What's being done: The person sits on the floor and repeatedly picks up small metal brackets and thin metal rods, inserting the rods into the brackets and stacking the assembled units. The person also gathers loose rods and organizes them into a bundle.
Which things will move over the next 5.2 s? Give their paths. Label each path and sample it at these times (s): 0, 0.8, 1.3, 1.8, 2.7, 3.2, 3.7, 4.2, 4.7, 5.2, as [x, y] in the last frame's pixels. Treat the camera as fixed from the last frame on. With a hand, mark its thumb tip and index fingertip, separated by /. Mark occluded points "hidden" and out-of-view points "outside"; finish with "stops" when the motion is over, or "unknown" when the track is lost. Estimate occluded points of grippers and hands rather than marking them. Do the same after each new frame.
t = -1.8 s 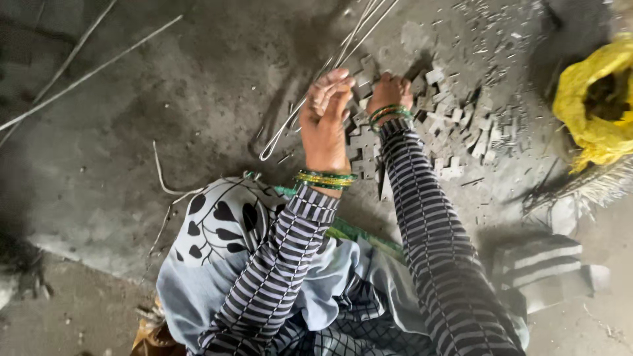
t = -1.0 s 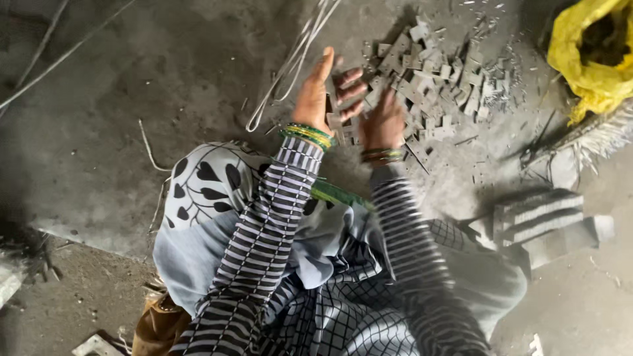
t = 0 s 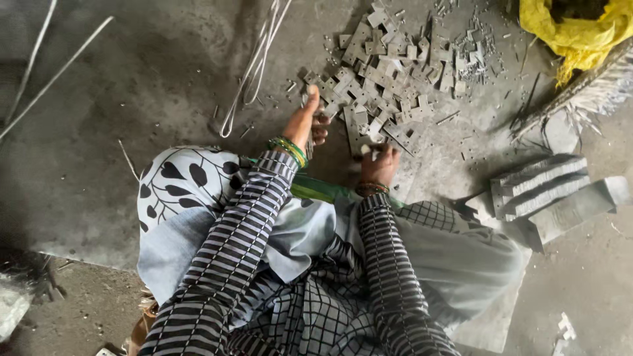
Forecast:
stack of notched metal brackets: [310, 127] [310, 122] [317, 125] [328, 136] [327, 129] [325, 134] [335, 129] [330, 116] [322, 98] [313, 100]
notched metal bracket: [354, 132] [342, 139] [361, 124] hidden hidden hidden hidden hidden hidden hidden
notched metal bracket: hidden hidden hidden hidden [401, 134] [403, 122] [336, 127] hidden hidden hidden
left hand: [313, 89]/[325, 109] [317, 95]/[323, 113] [323, 96]/[320, 109] [333, 98]/[347, 129] [334, 107]/[342, 123] [338, 104]/[344, 122] [346, 101]/[356, 123] [331, 84]/[345, 99] [326, 74]/[343, 94] [309, 75]/[333, 92]
right hand: [365, 148]/[376, 143] [352, 150]/[372, 145] [387, 134]/[390, 130] [371, 135]/[377, 121] [408, 126]/[436, 114] [428, 112]/[428, 104] [403, 143]/[412, 128] [400, 115]/[398, 91] [413, 87]/[410, 85] [387, 118]/[389, 109]

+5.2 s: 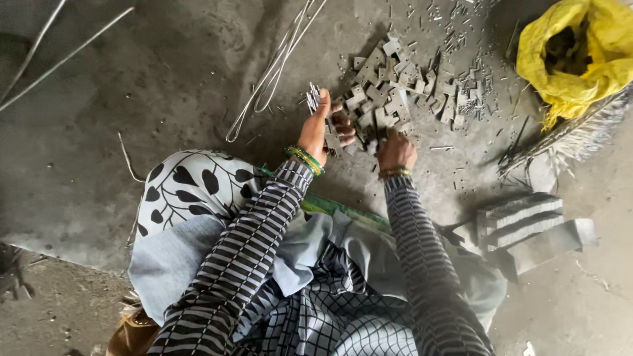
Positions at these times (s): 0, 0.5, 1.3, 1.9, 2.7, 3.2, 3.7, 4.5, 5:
stack of notched metal brackets: [324, 117] [326, 118] [316, 111] [306, 108] [330, 107] [338, 116] [333, 108] [325, 114] [351, 138]
left hand: [324, 93]/[343, 111] [325, 90]/[340, 108] [315, 86]/[338, 99] [296, 84]/[323, 94] [313, 79]/[344, 93] [328, 85]/[352, 95] [317, 83]/[345, 88] [319, 83]/[341, 92] [351, 101]/[369, 120]
right hand: [388, 138]/[391, 129] [393, 150]/[399, 140] [395, 129]/[402, 118] [379, 120]/[388, 118] [366, 146]/[373, 139] [376, 124]/[387, 101] [384, 160]/[394, 140] [369, 135]/[382, 126] [390, 125]/[389, 107]

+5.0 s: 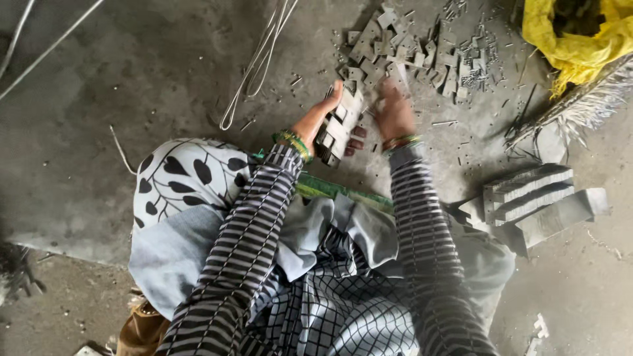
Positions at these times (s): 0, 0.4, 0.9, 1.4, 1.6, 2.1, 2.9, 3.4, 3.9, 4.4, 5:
stack of notched metal brackets: [337, 123] [320, 112] [331, 100] [332, 103] [332, 104] [339, 106] [335, 112] [339, 101] [315, 91] [302, 93] [290, 97]
left hand: [335, 83]/[355, 103] [330, 83]/[337, 94] [330, 78]/[350, 87] [331, 79]/[348, 88] [333, 81]/[347, 91] [340, 85]/[355, 96] [339, 85]/[347, 89] [329, 77]/[351, 79] [318, 69]/[323, 71] [302, 71]/[298, 78] [291, 76]/[296, 79]
right hand: [378, 107]/[377, 88] [371, 146]/[378, 137] [405, 112]/[410, 97] [392, 127]/[409, 111] [390, 137]/[403, 128] [384, 123]/[408, 111] [398, 110]/[407, 103] [388, 132]/[415, 127] [384, 142]/[409, 137] [322, 46]/[335, 43] [357, 29]/[359, 6]

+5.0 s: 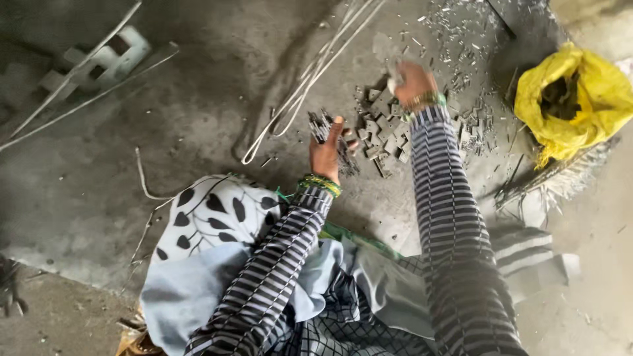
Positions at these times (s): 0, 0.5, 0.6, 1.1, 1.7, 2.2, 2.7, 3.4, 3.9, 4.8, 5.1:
stack of notched metal brackets: [332, 140] [347, 149] [352, 149] [349, 152] [357, 153] [356, 159] [371, 155] [378, 154] [364, 144] [371, 152] [367, 140]
left hand: [339, 124]/[339, 125] [357, 127]/[352, 129] [361, 130]/[355, 131] [358, 133]/[351, 135] [365, 137]/[359, 137] [370, 145]/[365, 143] [374, 148]/[381, 144] [380, 143]/[392, 143] [363, 134]/[367, 134] [362, 134]/[373, 136] [352, 125]/[379, 126]
right hand: [394, 87]/[398, 69] [397, 178]/[404, 161] [397, 179]/[408, 164] [497, 147]/[495, 147] [442, 142]/[449, 126] [411, 182]/[421, 171] [400, 184]/[419, 169] [428, 154]/[444, 148] [559, 129]/[548, 129] [401, 156]/[424, 147] [384, 158]/[400, 154]

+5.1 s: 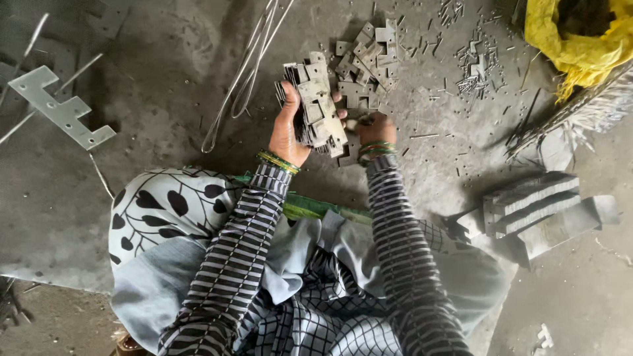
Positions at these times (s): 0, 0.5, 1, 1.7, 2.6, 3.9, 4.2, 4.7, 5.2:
stack of notched metal brackets: [313, 105] [313, 94] [311, 89] [296, 92] [329, 106] [310, 98] [311, 107] [316, 108] [318, 109]
left hand: [288, 90]/[327, 86] [291, 93]/[316, 79] [300, 92]/[310, 79] [287, 87]/[271, 83] [307, 91]/[330, 82] [304, 89]/[309, 77] [303, 89]/[299, 83] [300, 96]/[298, 90] [323, 104]/[312, 87]
right hand: [357, 122]/[376, 115] [357, 133]/[360, 114] [353, 135]/[386, 119] outside [379, 118]/[394, 107] [366, 35]/[371, 10] [391, 57]/[414, 49] [370, 91]/[369, 78] [371, 111]/[380, 106]

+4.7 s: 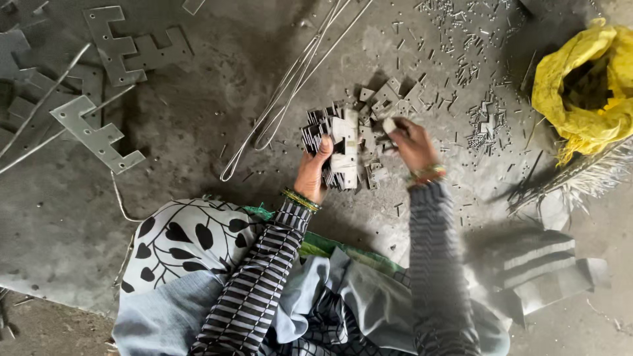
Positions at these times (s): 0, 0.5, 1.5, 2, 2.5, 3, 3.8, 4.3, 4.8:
stack of notched metal brackets: [333, 146] [336, 147] [329, 176] [328, 181] [467, 251] [464, 281] [475, 270] stops
notched metal bracket: hidden hidden hidden hidden hidden hidden hidden [351, 172] [372, 190]
left hand: [327, 143]/[321, 131] [347, 151]/[336, 131] [313, 194]/[322, 163] [321, 207]/[326, 168] [462, 272]/[478, 236] [462, 266]/[506, 251] [342, 209]/[337, 177] [320, 169]/[317, 160] [331, 149]/[339, 168]
right hand: [389, 136]/[389, 123] [389, 157]/[397, 152] [330, 205]/[371, 179] [340, 210]/[358, 186] [484, 288]/[526, 263] [468, 293]/[521, 298] [457, 236]/[465, 219] [348, 190]/[370, 183] [395, 177]/[396, 168]

